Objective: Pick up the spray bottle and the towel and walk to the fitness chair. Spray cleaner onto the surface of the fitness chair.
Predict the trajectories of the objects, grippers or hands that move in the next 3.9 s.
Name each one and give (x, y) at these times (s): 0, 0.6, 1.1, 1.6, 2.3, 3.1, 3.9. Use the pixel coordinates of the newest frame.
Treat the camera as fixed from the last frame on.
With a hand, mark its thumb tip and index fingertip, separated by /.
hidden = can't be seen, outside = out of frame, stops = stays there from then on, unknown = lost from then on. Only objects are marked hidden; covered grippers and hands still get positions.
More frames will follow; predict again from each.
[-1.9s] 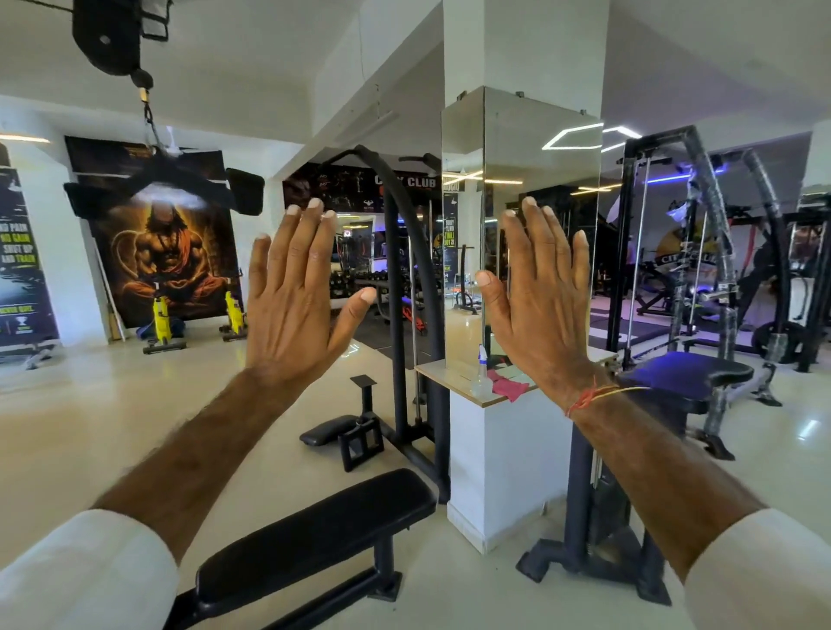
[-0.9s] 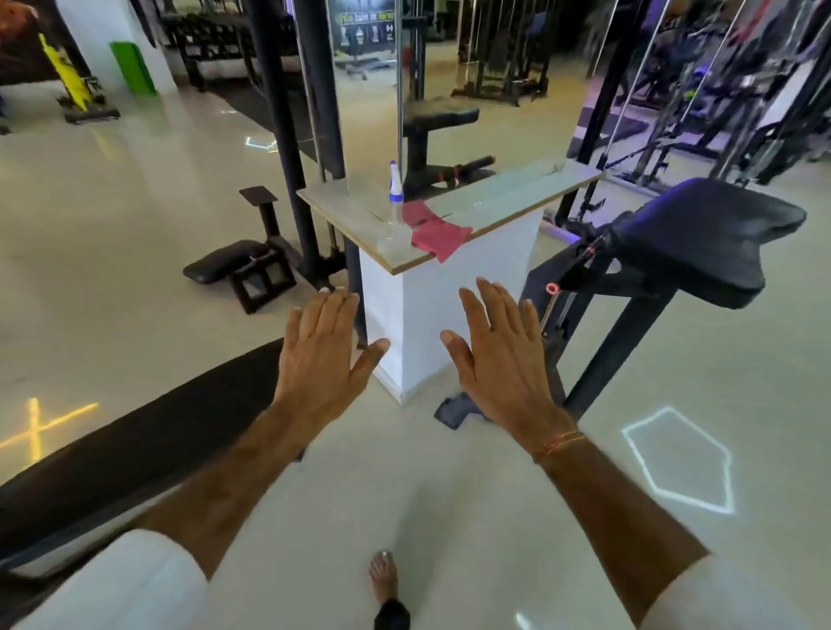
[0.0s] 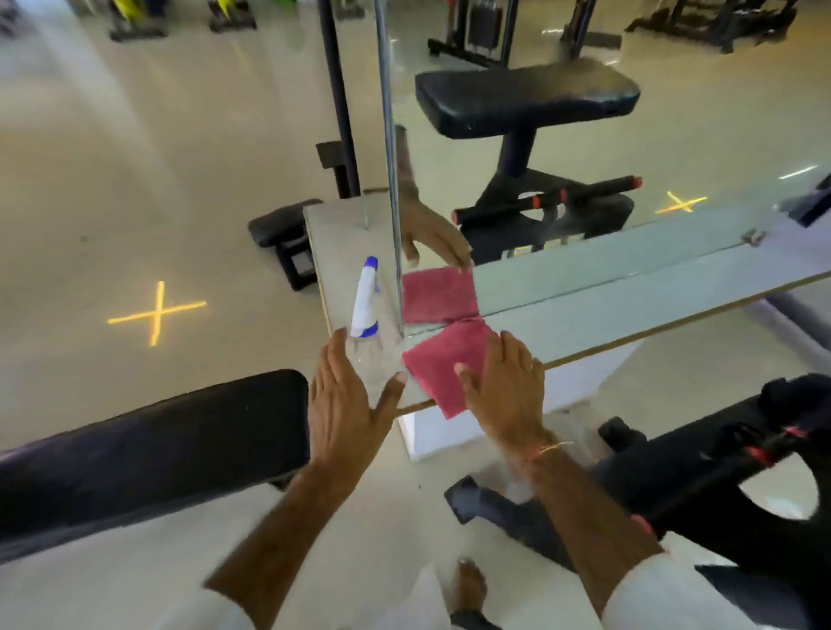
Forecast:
clear spray bottle with white and blue nozzle: (370, 334) (370, 335) (249, 443) outside outside (56, 470) (6, 498)
pink towel: (449, 364) (447, 364) (339, 410) (71, 497) (69, 446) (158, 445) (157, 440)
left hand: (403, 377)/(350, 333) (392, 318)/(362, 310) (245, 398)/(241, 405) outside outside (73, 445)/(57, 437) (14, 469)/(4, 465)
right hand: (457, 353)/(492, 348) (453, 349)/(468, 347) (315, 388)/(328, 378) (44, 468)/(73, 464) (57, 425)/(71, 425) (166, 455)/(166, 429) (84, 472)/(80, 445)

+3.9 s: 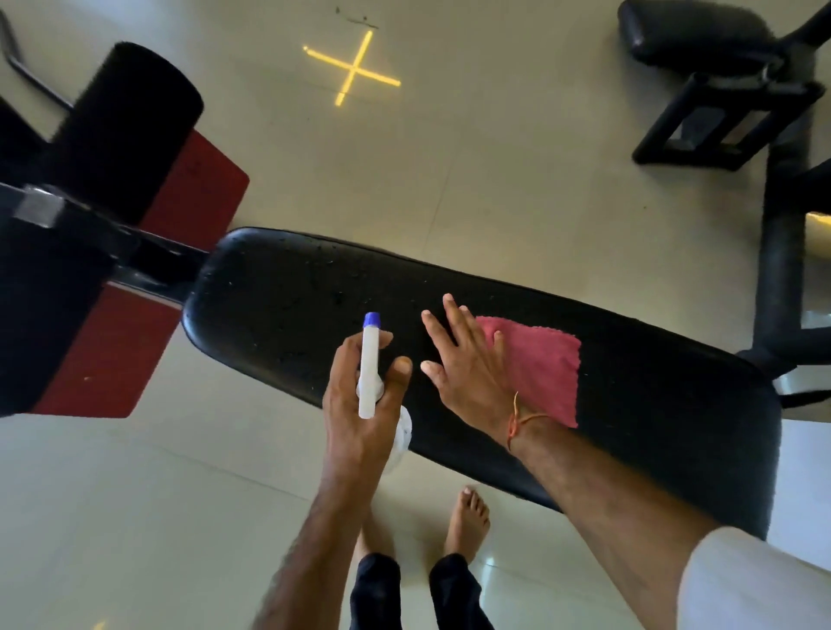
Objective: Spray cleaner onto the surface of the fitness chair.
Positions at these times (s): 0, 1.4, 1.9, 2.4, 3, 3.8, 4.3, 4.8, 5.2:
clear spray bottle with white and blue nozzle: (378, 401) (198, 430) (265, 407) (334, 405) (285, 464) (365, 466) (385, 411) (434, 346) (501, 340)
pink towel: (530, 368) (530, 368) (530, 368) (530, 368) (530, 368) (530, 368) (530, 368) (513, 369) (593, 392)
left hand: (407, 355)/(392, 336) (201, 356)/(204, 382) (288, 336)/(285, 363) (378, 344)/(362, 369) (312, 398)/(303, 427) (412, 404)/(395, 432) (444, 362)/(420, 382) (484, 314)/(475, 290) (552, 313)/(544, 282)
right hand: (424, 359)/(429, 306) (275, 328)/(275, 266) (350, 345)/(373, 295) (407, 372)/(431, 319) (406, 420)/(425, 364) (437, 423)/(463, 357) (443, 412)/(483, 340) (527, 371)/(573, 370) (606, 389)/(619, 379)

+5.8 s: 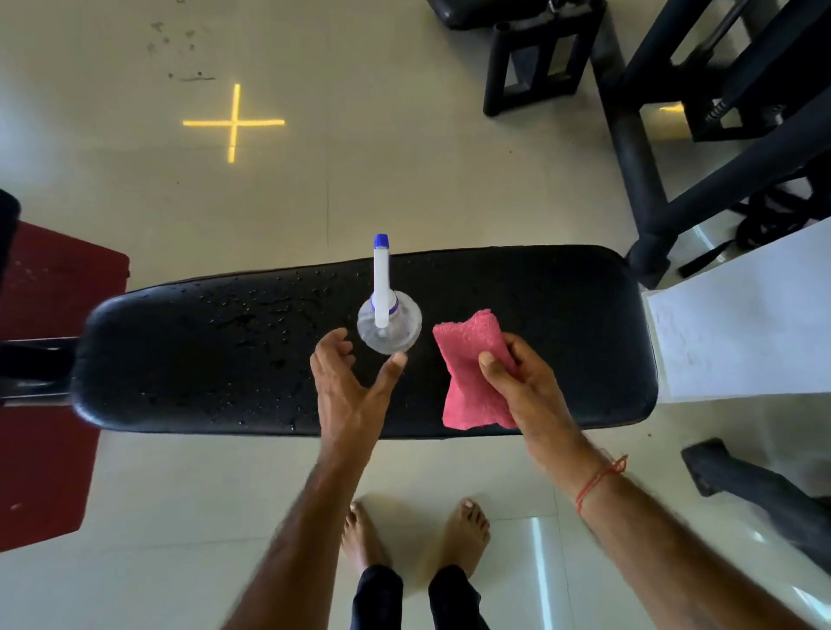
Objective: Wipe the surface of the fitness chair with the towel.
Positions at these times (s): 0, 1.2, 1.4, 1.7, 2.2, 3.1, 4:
pink towel: (475, 372) (119, 328) (129, 330) (131, 337) (130, 338) (126, 381) (163, 330)
left hand: (401, 356)/(351, 330) (88, 322)/(58, 302) (156, 302)/(133, 282) (163, 320)/(142, 289) (157, 324)/(141, 293) (141, 360)/(111, 341) (189, 311)/(168, 282)
right hand: (482, 353)/(475, 337) (165, 313)/(168, 279) (191, 328)/(196, 287) (197, 325)/(199, 286) (202, 325)/(200, 285) (200, 323)/(197, 284) (245, 320)/(252, 281)

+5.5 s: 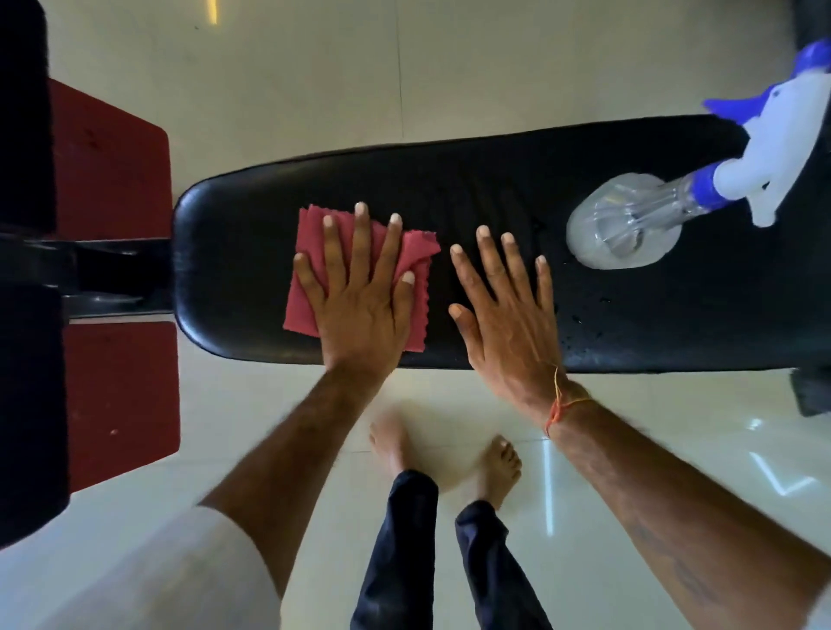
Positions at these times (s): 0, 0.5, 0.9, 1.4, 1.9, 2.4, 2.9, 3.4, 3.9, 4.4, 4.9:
pink towel: (360, 278) (419, 319) (419, 296) (444, 293) (437, 226) (459, 221) (501, 185) (496, 230) (497, 281) (522, 318) (519, 332)
left hand: (401, 270)/(384, 221) (458, 308)/(436, 262) (457, 282)/(428, 235) (492, 293)/(480, 239) (482, 237)/(455, 174) (494, 253)/(517, 207) (541, 203)/(558, 150) (533, 259)/(548, 210) (538, 290)/(535, 240) (568, 327)/(556, 278) (566, 357)/(561, 304)
right hand: (458, 299)/(465, 245) (519, 325)/(520, 271) (518, 326)/(521, 272) (528, 317)/(542, 265) (504, 297)/(537, 257) (504, 304)/(541, 260) (524, 318)/(562, 280) (537, 325)/(570, 282) (571, 343)/(589, 297) (606, 351)/(610, 302) (603, 349)/(606, 301)

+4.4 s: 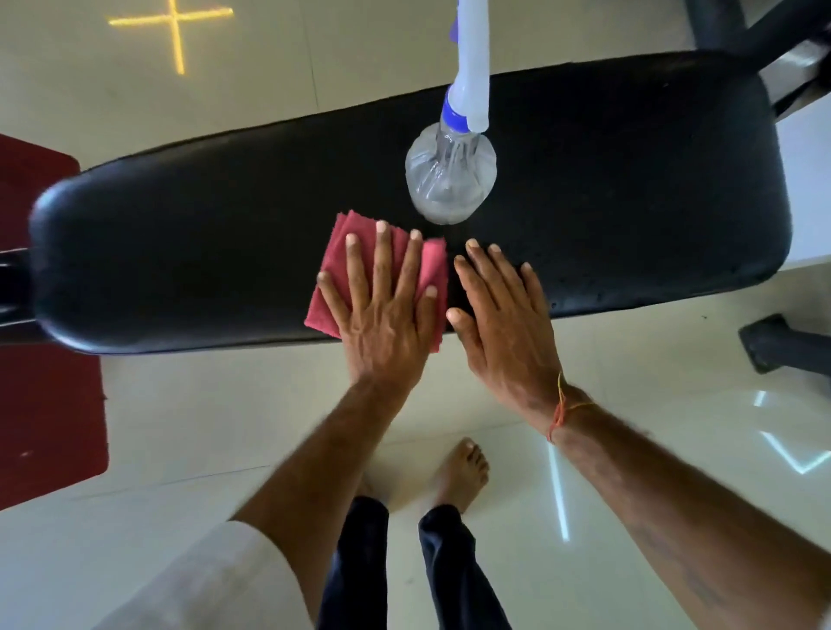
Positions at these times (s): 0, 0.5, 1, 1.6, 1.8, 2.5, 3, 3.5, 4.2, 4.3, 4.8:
clear spray bottle with white and blue nozzle: (454, 151) (454, 151) (454, 151) (454, 151) (454, 151) (454, 151) (454, 151) (454, 151) (454, 151) (454, 151) (453, 126)
pink towel: (378, 282) (378, 296) (331, 224) (329, 169) (336, 148) (338, 185) (387, 279) (360, 269) (346, 232) (334, 221) (331, 220)
left hand: (424, 285)/(407, 238) (428, 316)/(417, 264) (372, 228)/(359, 177) (371, 188)/(379, 139) (378, 149)/(383, 100) (382, 201)/(381, 153) (427, 283)/(405, 236) (388, 253)/(345, 220) (389, 215)/(332, 177) (386, 204)/(328, 159) (426, 232)/(384, 143)
right hand: (455, 302)/(465, 257) (450, 300)/(461, 256) (414, 306)/(429, 260) (367, 262)/(392, 215) (372, 267)/(393, 220) (426, 297)/(440, 252) (479, 282)/(475, 245) (484, 287)/(479, 246) (468, 263)/(490, 219) (463, 238)/(505, 189) (408, 58)/(471, 6)

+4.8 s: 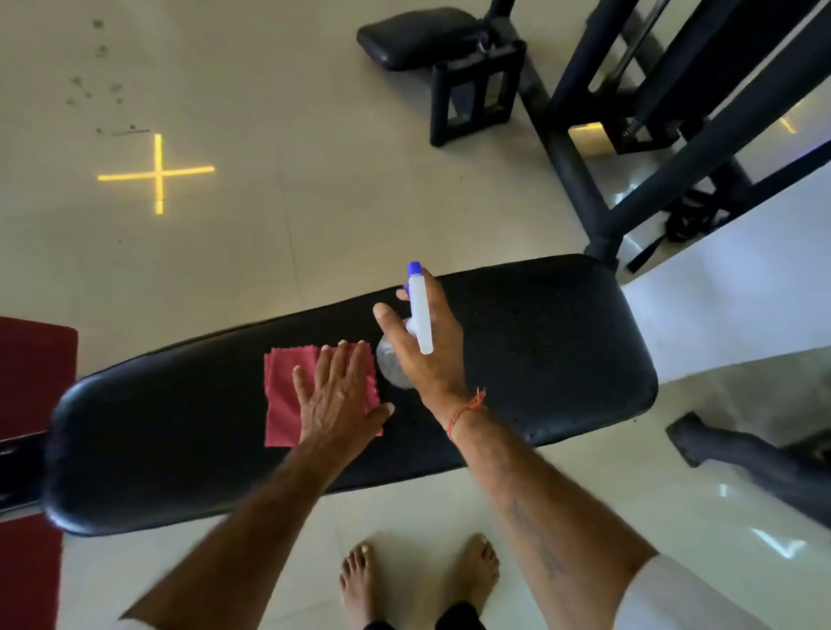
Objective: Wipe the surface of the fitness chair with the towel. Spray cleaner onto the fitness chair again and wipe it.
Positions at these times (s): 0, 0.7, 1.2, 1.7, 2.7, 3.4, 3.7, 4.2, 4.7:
clear spray bottle with white and blue nozzle: (409, 340) (634, 419) (651, 452) (641, 513) (523, 528) (456, 395) (424, 374) (313, 372) (310, 391)
pink towel: (322, 395) (322, 395) (322, 395) (322, 395) (322, 395) (325, 393) (337, 394) (240, 441) (257, 484)
left hand: (394, 400)/(359, 336) (569, 375)/(557, 304) (571, 376)/(559, 305) (550, 395)/(533, 330) (420, 432)/(397, 363) (327, 390)/(257, 370) (328, 386)/(303, 387) (225, 421)/(202, 428) (240, 469)/(219, 468)
right hand: (377, 307)/(414, 271) (627, 327)/(615, 350) (637, 365)/(628, 377) (610, 421)/(615, 433) (472, 435)/(485, 446) (439, 359)/(452, 304) (402, 342)/(410, 299) (261, 359)/(286, 307) (293, 428)/(316, 336)

